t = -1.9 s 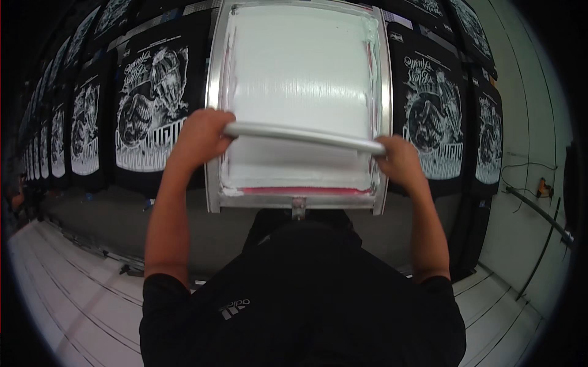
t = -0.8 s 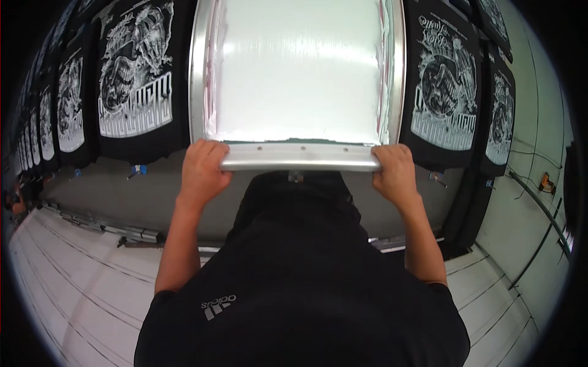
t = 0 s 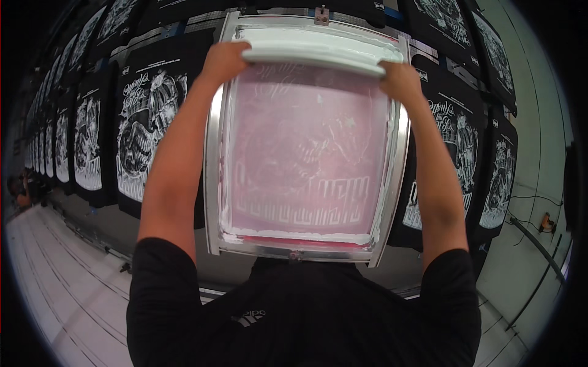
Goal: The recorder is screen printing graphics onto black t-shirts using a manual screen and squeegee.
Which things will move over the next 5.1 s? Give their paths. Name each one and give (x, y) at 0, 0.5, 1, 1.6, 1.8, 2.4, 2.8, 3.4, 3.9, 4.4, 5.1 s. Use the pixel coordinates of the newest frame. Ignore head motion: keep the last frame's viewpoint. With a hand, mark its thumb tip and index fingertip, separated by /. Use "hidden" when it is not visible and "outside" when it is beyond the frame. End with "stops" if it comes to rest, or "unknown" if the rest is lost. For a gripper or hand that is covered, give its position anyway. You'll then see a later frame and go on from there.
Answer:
aluminum-handled squeegee: (313, 63) (303, 231) (303, 227) (324, 55) (305, 207) (307, 200) (321, 44) (308, 26) (310, 81) (302, 257) (307, 209)
aluminum-framed printing screen: (307, 139) (307, 139) (307, 139) (307, 139) (307, 139) (307, 139) (307, 139) (307, 139) (312, 135) (312, 124) (303, 113)
left hand: (253, 61)/(250, 50) (227, 231)/(232, 221) (234, 231)/(241, 221) (261, 59)/(252, 46) (228, 206)/(230, 189) (234, 201)/(240, 190) (261, 42)/(257, 29) (292, 271)/(285, 273) (301, 264)/(297, 270) (301, 258)/(296, 257) (202, 197)/(203, 189)
right hand: (385, 79)/(380, 68) (383, 240)/(373, 225) (369, 244)/(366, 229) (397, 78)/(391, 64) (389, 221)/(381, 205) (376, 216)/(371, 200) (391, 66)/(384, 51) (380, 40)/(371, 28) (366, 94)/(353, 76) (335, 268)/(329, 259) (376, 226)/(380, 214)

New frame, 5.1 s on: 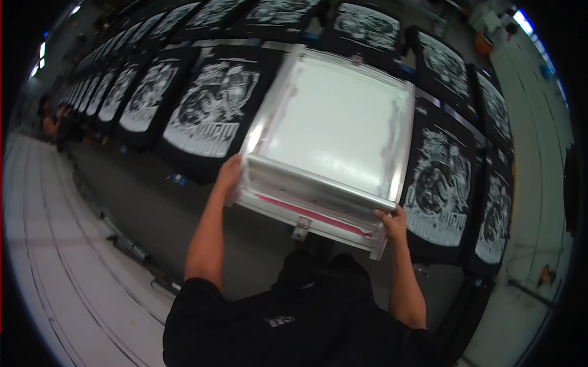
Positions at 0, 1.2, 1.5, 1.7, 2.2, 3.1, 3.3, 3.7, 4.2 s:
aluminum-handled squeegee: (319, 188) (430, 232) (427, 233) (423, 240) (451, 206) (439, 255) (431, 259) (437, 224) (454, 128)
aluminum-framed printing screen: (329, 139) (411, 184) (410, 184) (411, 181) (403, 193) stops
left hand: (236, 159)/(237, 158) (372, 202)/(365, 197) (371, 205)/(365, 198) (378, 214)/(370, 204) (420, 188)/(420, 181) (398, 251)/(405, 241) (394, 254)/(401, 245) (399, 217)/(408, 208) (428, 118)/(424, 108)
right hand: (374, 213)/(378, 206) (466, 248)/(467, 241) (463, 250)/(465, 242) (459, 258)/(462, 249) (478, 227)/(476, 219) (468, 266)/(468, 257) (459, 272)/(457, 263) (464, 244)/(463, 233) (479, 149)/(475, 140)

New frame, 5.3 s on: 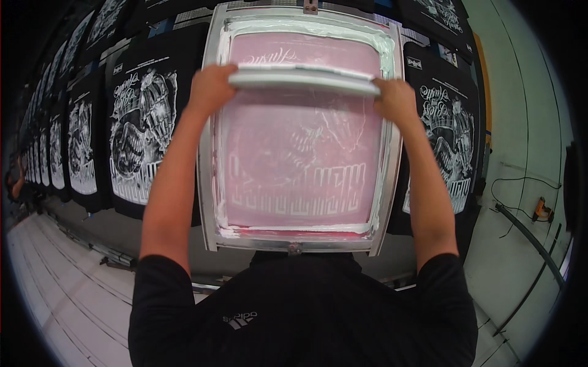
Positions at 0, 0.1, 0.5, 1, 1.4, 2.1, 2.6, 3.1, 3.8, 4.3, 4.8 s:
aluminum-handled squeegee: (305, 81) (305, 47) (300, 191) (299, 242) (310, 61) (296, 14) (295, 62) (297, 249) (299, 205) (413, 220) (432, 209)
aluminum-framed printing screen: (302, 128) (302, 128) (302, 128) (302, 128) (302, 128) (302, 128) (306, 128) (305, 114) (294, 111) (410, 137) (421, 142)
left hand: (233, 84)/(234, 71) (241, 51)/(237, 39) (218, 195)/(221, 177) (233, 248)/(239, 239) (245, 60)/(244, 48) (291, 266)/(281, 270) (301, 258)/(296, 260) (302, 250)/(297, 237) (195, 191)/(198, 184) (334, 213)/(327, 199) (360, 205)/(352, 195)
right hand: (382, 101)/(374, 82) (376, 64)/(371, 48) (386, 204)/(376, 184) (364, 251)/(360, 234) (382, 80)/(377, 67) (370, 27)/(362, 15) (354, 74)/(339, 55) (330, 260)/(322, 250) (370, 214)/(371, 203) (460, 235)/(463, 224) (472, 214)/(473, 204)

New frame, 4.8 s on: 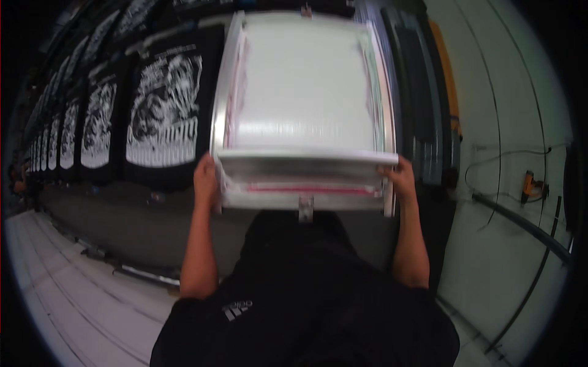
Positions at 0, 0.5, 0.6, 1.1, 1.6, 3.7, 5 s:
aluminum-handled squeegee: (305, 166) (301, 158) (300, 160) (305, 148) (301, 58) (301, 195) (301, 193)
left hand: (209, 159)/(211, 154) (207, 151)/(211, 147) (210, 152)/(211, 149) (243, 143)/(238, 137) (251, 63)/(254, 50) (235, 208)/(241, 194) (236, 202)/(241, 191)
right hand: (379, 171)/(381, 160) (372, 167)/(373, 157) (372, 169)/(373, 159) (379, 164)/(372, 154) (356, 68)/(351, 60) (366, 207)/(358, 192) (367, 204)/(361, 190)

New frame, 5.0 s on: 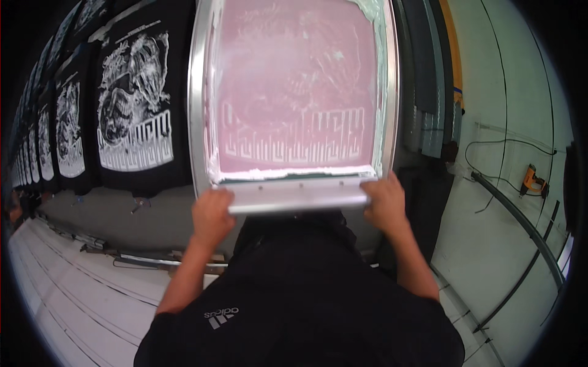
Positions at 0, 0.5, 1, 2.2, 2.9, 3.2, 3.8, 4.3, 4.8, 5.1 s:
aluminum-handled squeegee: (300, 195) (299, 12) outside (300, 204) (305, 147) (384, 145) (486, 82) outside outside hidden
aluminum-framed printing screen: (295, 90) (295, 90) (295, 90) (298, 80) (298, 77) (365, 71) (470, 24) outside hidden hidden
left hand: (228, 210)/(232, 199) (235, 14)/(233, 6) (254, 100)/(249, 101) (301, 208)/(295, 196) (194, 151)/(196, 148) (268, 160)/(260, 149) (472, 48)/(445, 39) unknown
right hand: (371, 203)/(365, 188) (369, 28)/(363, 17) outside (336, 213)/(324, 200) (382, 165)/(384, 152) (459, 168)/(459, 152) (528, 115)/(526, 106) (497, 8)/(493, 3) unknown

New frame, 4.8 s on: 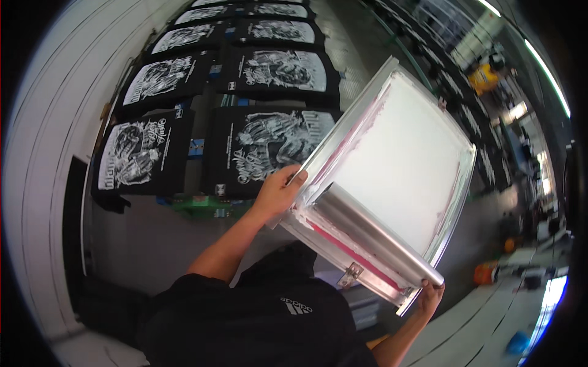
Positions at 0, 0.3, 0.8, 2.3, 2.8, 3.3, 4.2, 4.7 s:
aluminum-handled squeegee: (377, 237) (407, 192) (390, 143) (325, 160) (333, 163) (299, 152) (345, 155) (336, 159)
aluminum-framed printing screen: (393, 183) (410, 143) (366, 105) (283, 170) stops
left hand: (304, 175)/(303, 171) (352, 150)/(346, 149) (349, 156)/(338, 157) (331, 220)/(329, 223) (342, 210)/(335, 219) (300, 188)/(293, 188) (356, 189)/(349, 188) (347, 195)/(340, 190)
right hand: (426, 281)/(434, 275) (456, 221)/(459, 215) (430, 134)/(427, 127) (326, 119)/(319, 118) (334, 123)/(327, 123) (300, 115)/(294, 119) (341, 121)/(336, 124) (338, 125)/(331, 129)

